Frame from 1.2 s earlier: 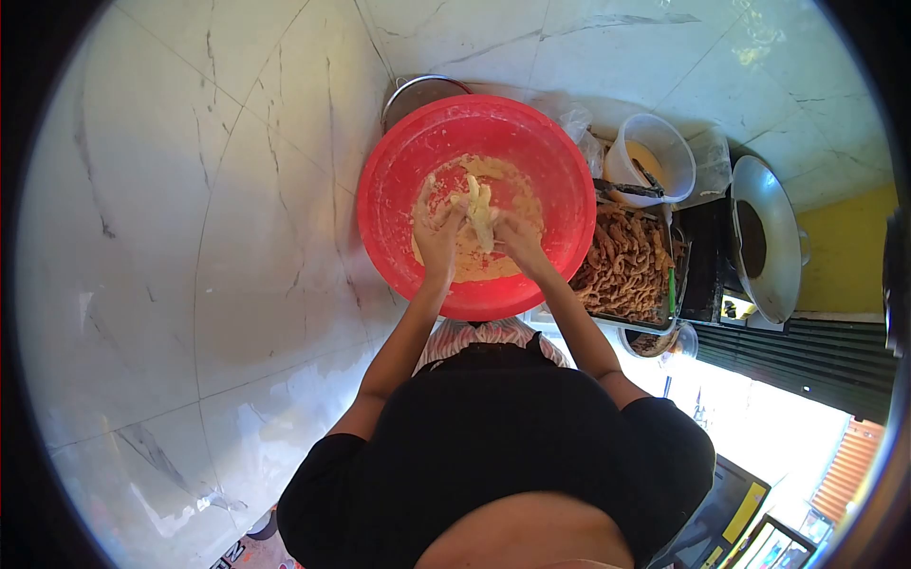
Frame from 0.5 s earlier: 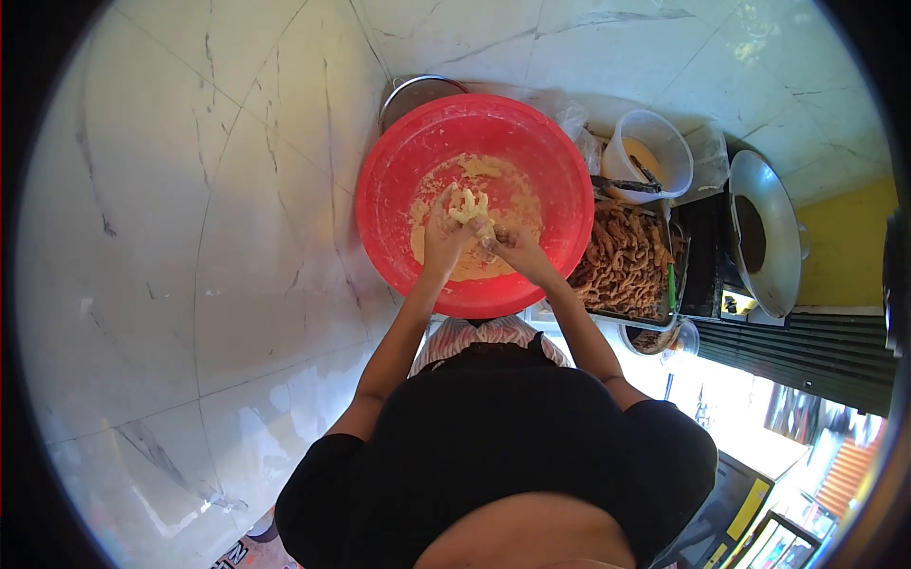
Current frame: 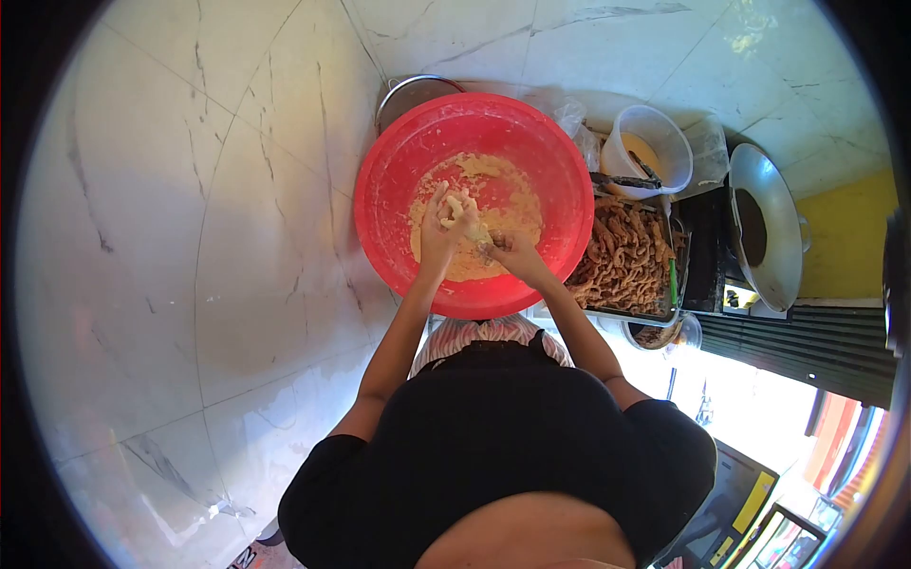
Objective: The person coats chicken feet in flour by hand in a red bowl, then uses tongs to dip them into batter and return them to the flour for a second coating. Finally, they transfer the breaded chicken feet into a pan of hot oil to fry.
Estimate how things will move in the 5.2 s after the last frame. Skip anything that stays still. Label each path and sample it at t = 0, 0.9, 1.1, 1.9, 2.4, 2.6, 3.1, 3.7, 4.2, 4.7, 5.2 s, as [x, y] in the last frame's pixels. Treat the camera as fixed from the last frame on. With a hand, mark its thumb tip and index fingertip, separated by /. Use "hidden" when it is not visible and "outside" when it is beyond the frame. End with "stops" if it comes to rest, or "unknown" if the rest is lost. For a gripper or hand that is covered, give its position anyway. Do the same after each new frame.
bunch of floured chicken feet: [464, 218] [417, 219] [415, 219] [468, 216] [592, 226] [605, 232] [622, 244] [707, 273] [778, 266] [752, 258] [744, 246]
floured chicken foot: hidden hidden [482, 181] [639, 210] [761, 252] [749, 262] [748, 248] [766, 254] stops
left hand: [469, 211]/[445, 183] [434, 230]/[431, 220] [433, 229]/[431, 219] [470, 228]/[472, 221] [596, 237]/[594, 228] [611, 242]/[607, 234] [632, 257]/[621, 244] [713, 290]/[707, 277] [676, 269]/[669, 253] [668, 264]/[656, 251] [658, 260]/[645, 246]
right hand: [481, 248]/[477, 245] [490, 176]/[492, 165] [483, 179]/[487, 167] [659, 225]/[661, 211] [770, 259]/[772, 250] [755, 269]/[754, 258] [756, 251]/[754, 246] [717, 297]/[701, 284] [786, 278]/[783, 268] [756, 275]/[753, 269] [762, 252]/[765, 246]

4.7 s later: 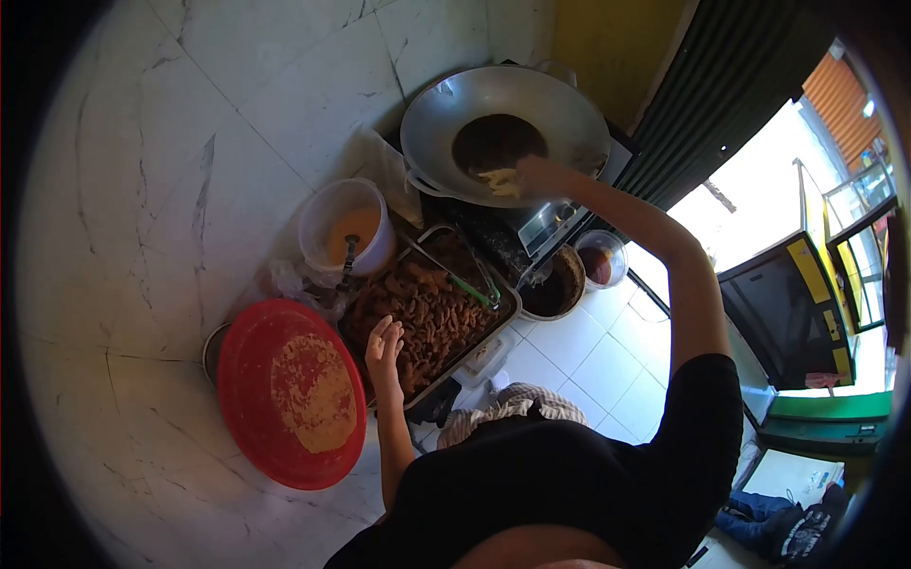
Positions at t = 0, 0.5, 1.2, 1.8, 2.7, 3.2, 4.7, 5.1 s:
small floured chicken piece: hidden hidden hidden hidden [290, 388] [460, 198] hidden hidden
metal tongs with green handles: [460, 276] [460, 276] [460, 276] [460, 276] [460, 276] [460, 276] [443, 265] [444, 268]
left hand: [391, 328]/[388, 318] [384, 333]/[379, 323] [315, 467]/[310, 460] [283, 460]/[275, 455] [281, 452]/[289, 444] [361, 382]/[345, 373] [357, 365]/[340, 365] [358, 365]/[340, 364]
right hand: [527, 188]/[522, 185] [517, 157]/[514, 149] [345, 420]/[346, 417] [329, 353]/[325, 346] [289, 383]/[286, 378] [464, 196]/[458, 172] [454, 282]/[470, 247] [459, 302]/[473, 280]

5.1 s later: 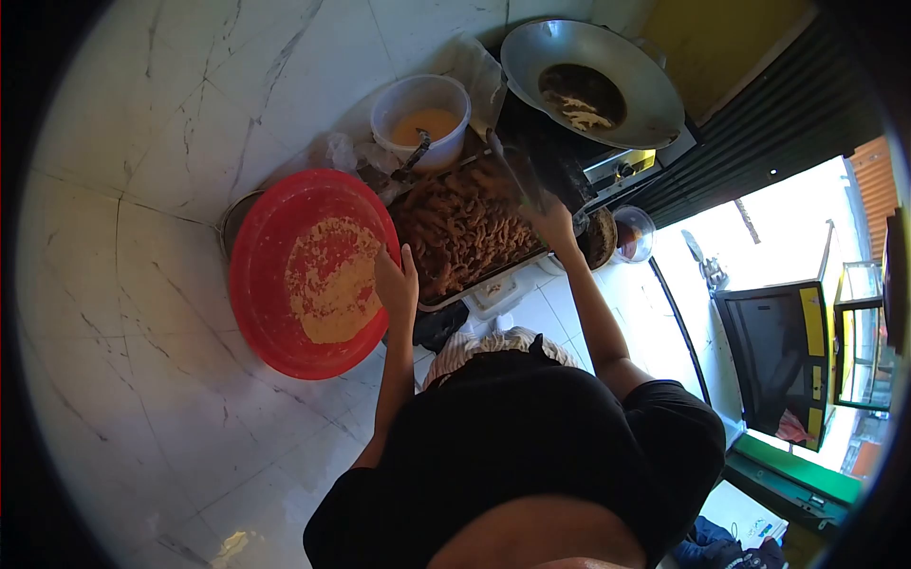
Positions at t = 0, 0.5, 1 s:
metal tongs with green handles: [518, 176] [600, 228] [739, 304]
left hand: [407, 247]/[385, 244] [437, 246]/[430, 233] [572, 315]/[573, 309]
right hand: [522, 212]/[537, 198] [599, 285]/[613, 263] [723, 332]/[737, 324]

